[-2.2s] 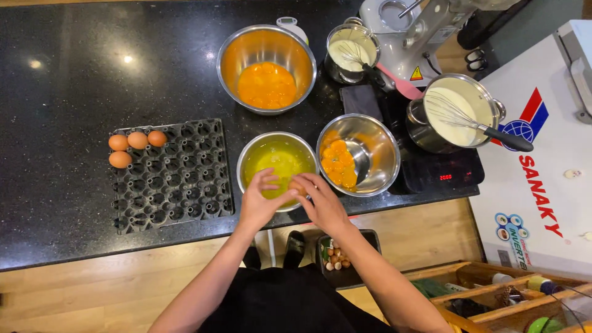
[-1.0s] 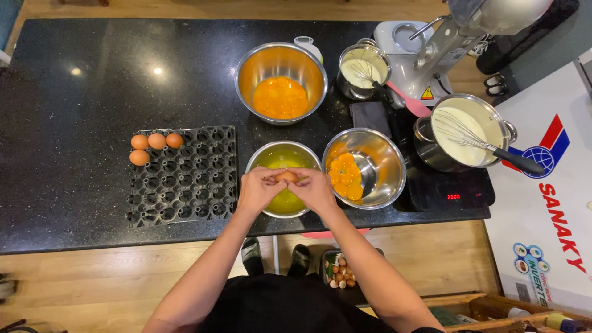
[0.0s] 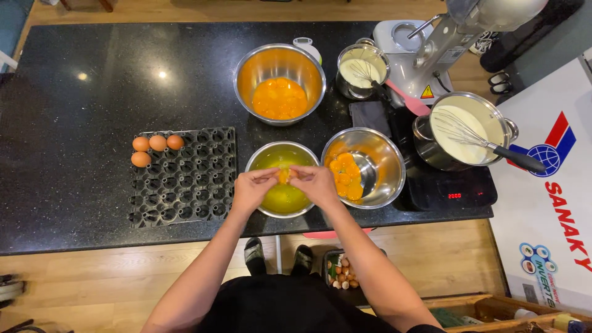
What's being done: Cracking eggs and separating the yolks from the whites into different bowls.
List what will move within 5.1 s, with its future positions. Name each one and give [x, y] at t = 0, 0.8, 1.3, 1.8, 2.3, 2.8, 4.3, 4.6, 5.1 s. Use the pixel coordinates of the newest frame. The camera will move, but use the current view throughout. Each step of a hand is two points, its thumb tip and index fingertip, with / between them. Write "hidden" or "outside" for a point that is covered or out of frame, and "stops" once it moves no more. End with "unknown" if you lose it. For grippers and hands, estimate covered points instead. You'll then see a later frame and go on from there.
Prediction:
brown egg: [285, 175] [278, 165] [277, 166] [287, 171] [295, 169] [288, 164] [279, 172] [277, 172] [287, 171]
left hand: [278, 181]/[278, 169] [270, 169]/[269, 160] [269, 168]/[268, 160] [276, 173]/[276, 164] [272, 155]/[264, 143] [276, 167]/[277, 161] [265, 166]/[267, 166] [266, 166]/[268, 165] [262, 165]/[263, 166]
right hand: [291, 183]/[293, 169] [301, 169]/[302, 153] [312, 165]/[305, 152] [297, 168]/[294, 163] [301, 164]/[297, 164] [297, 162]/[297, 156] [293, 165]/[291, 163] [290, 166]/[287, 165] [295, 164]/[292, 165]

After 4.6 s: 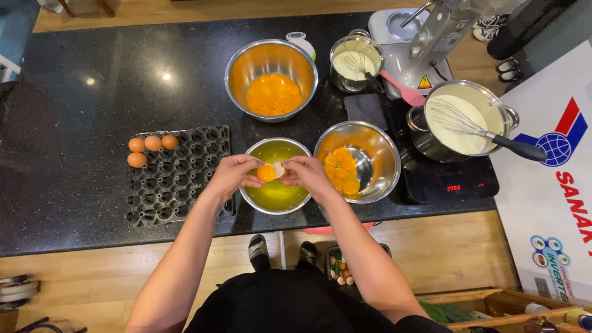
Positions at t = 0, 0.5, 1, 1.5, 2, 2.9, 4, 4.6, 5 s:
brown egg: [271, 171] [281, 170] [270, 172] [278, 173] [272, 171] [282, 163] [321, 148] [299, 167] [352, 172]
left hand: [259, 165]/[262, 164] [255, 165]/[257, 165] [256, 165]/[258, 166] [255, 165]/[256, 166] [259, 164]/[258, 164] [257, 164]/[256, 168] [259, 168]/[262, 163] [280, 161]/[281, 157] [342, 158]/[337, 155]
right hand: [283, 164]/[281, 163] [289, 163]/[287, 164] [282, 166]/[280, 169] [286, 168]/[285, 167] [286, 168]/[284, 164] [292, 158]/[288, 156] [325, 139]/[320, 139] [347, 163]/[350, 155] [349, 167]/[348, 166]

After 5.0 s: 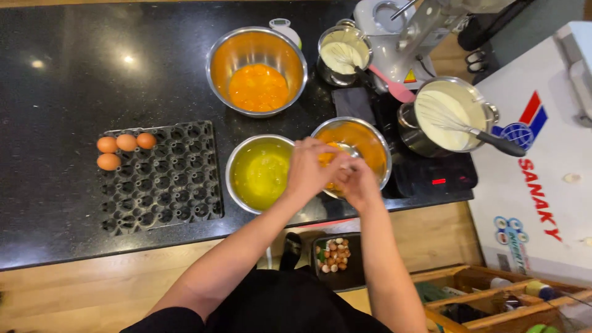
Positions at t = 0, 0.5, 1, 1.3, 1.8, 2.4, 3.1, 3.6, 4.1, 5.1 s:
brown egg: [346, 165] [368, 245] hidden hidden hidden hidden hidden hidden hidden hidden
brown egg: [146, 141] [171, 143] [199, 147] [282, 186] [284, 177] [273, 174] [274, 173] [270, 167] [267, 166] [276, 168]
left hand: [345, 156]/[338, 152] [158, 149]/[155, 129] [201, 156]/[184, 134] [283, 194]/[265, 165] [266, 189]/[265, 171] [271, 184]/[266, 168] [272, 181]/[264, 166] [264, 174]/[258, 160] [258, 172]/[254, 154] [264, 174]/[265, 159]
right hand: [348, 162]/[346, 161] [406, 245]/[403, 249] [300, 187]/[298, 177] [282, 196]/[280, 175] [280, 188]/[283, 168] [274, 185]/[274, 165] [275, 182]/[274, 164] [279, 174]/[280, 155] [280, 170]/[282, 151] [282, 161]/[279, 156]

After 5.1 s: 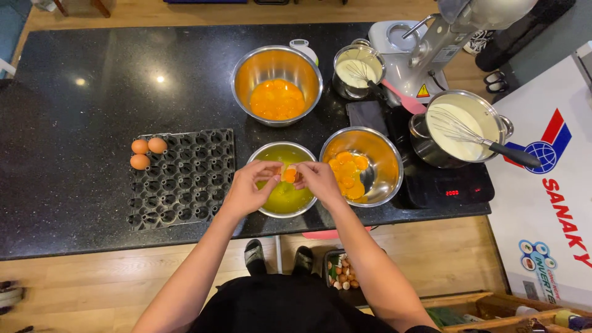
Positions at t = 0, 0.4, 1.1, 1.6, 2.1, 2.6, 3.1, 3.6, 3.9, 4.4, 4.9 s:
brown egg: [290, 174] [297, 171] [295, 168] [276, 172] [286, 168] [374, 248] hidden hidden hidden hidden hidden
brown egg: [157, 145] [157, 145] [157, 145] [157, 145] [157, 145] [157, 141] [208, 151] [299, 184] [290, 182] [278, 174] [277, 173]
left hand: [278, 178]/[281, 164] [269, 157]/[277, 144] [273, 173]/[273, 160] [272, 176]/[270, 164] [282, 176]/[279, 159] [153, 156]/[150, 142] [210, 163]/[200, 153] [283, 187]/[270, 178] [267, 190]/[265, 178] [272, 184]/[272, 167] [275, 181]/[271, 169]
right hand: [296, 168]/[293, 164] [302, 165]/[300, 164] [303, 162]/[299, 161] [346, 166]/[348, 160] [296, 166]/[292, 164] [393, 254]/[376, 254] [305, 199]/[305, 191] [294, 192]/[298, 173] [283, 191]/[291, 174] [283, 177]/[288, 173] [280, 180]/[284, 168]

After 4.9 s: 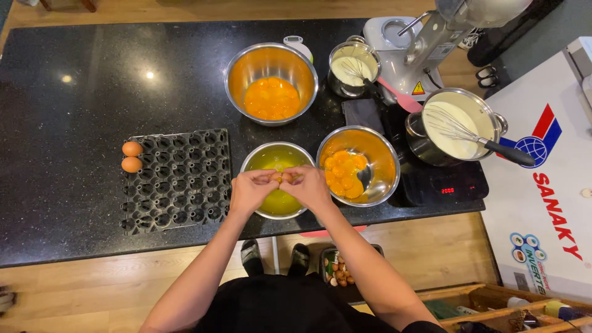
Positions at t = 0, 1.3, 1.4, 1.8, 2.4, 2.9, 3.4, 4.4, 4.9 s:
brown egg: [281, 177] [282, 171] [283, 171] [292, 172] [296, 169] [278, 172] [271, 170] [276, 168] [279, 168]
left hand: [279, 185]/[274, 172] [270, 172]/[266, 162] [273, 174]/[268, 163] [282, 174]/[275, 160] [273, 173]/[267, 164] [270, 175]/[265, 168] [264, 170]/[259, 164] [266, 169]/[265, 165] [266, 167]/[264, 165]
right hand: [284, 184]/[287, 171] [299, 174]/[295, 163] [298, 175]/[294, 164] [299, 171]/[296, 161] [302, 165]/[301, 156] [289, 167]/[289, 159] [299, 173]/[296, 162] [298, 172]/[298, 160] [313, 167]/[310, 160]

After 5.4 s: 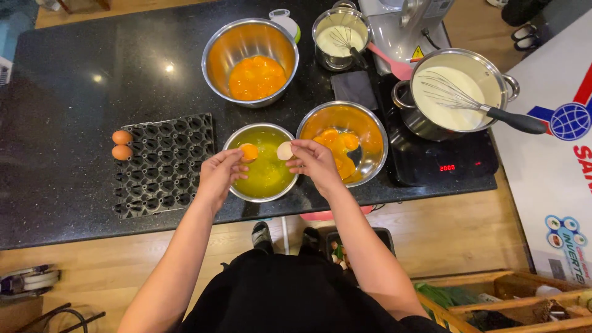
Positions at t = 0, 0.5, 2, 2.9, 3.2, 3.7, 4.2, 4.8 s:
brown egg: [248, 153] [247, 150] [346, 156] hidden hidden hidden hidden hidden
brown egg: [121, 153] [121, 153] [121, 153] [121, 148] [114, 139] [254, 173] [253, 170] [248, 166]
left hand: [240, 154]/[242, 151] [239, 151]/[241, 149] [339, 151]/[335, 148] [128, 152]/[112, 151] [125, 142]/[109, 142] [253, 177]/[253, 172] [246, 183]/[247, 163] [250, 174]/[246, 161]
right hand: [293, 147]/[292, 143] [305, 142]/[302, 138] [357, 162]/[359, 156] [360, 224]/[379, 219] [263, 179]/[267, 161] [256, 182]/[253, 164] [253, 176]/[259, 159] [250, 175]/[250, 158]

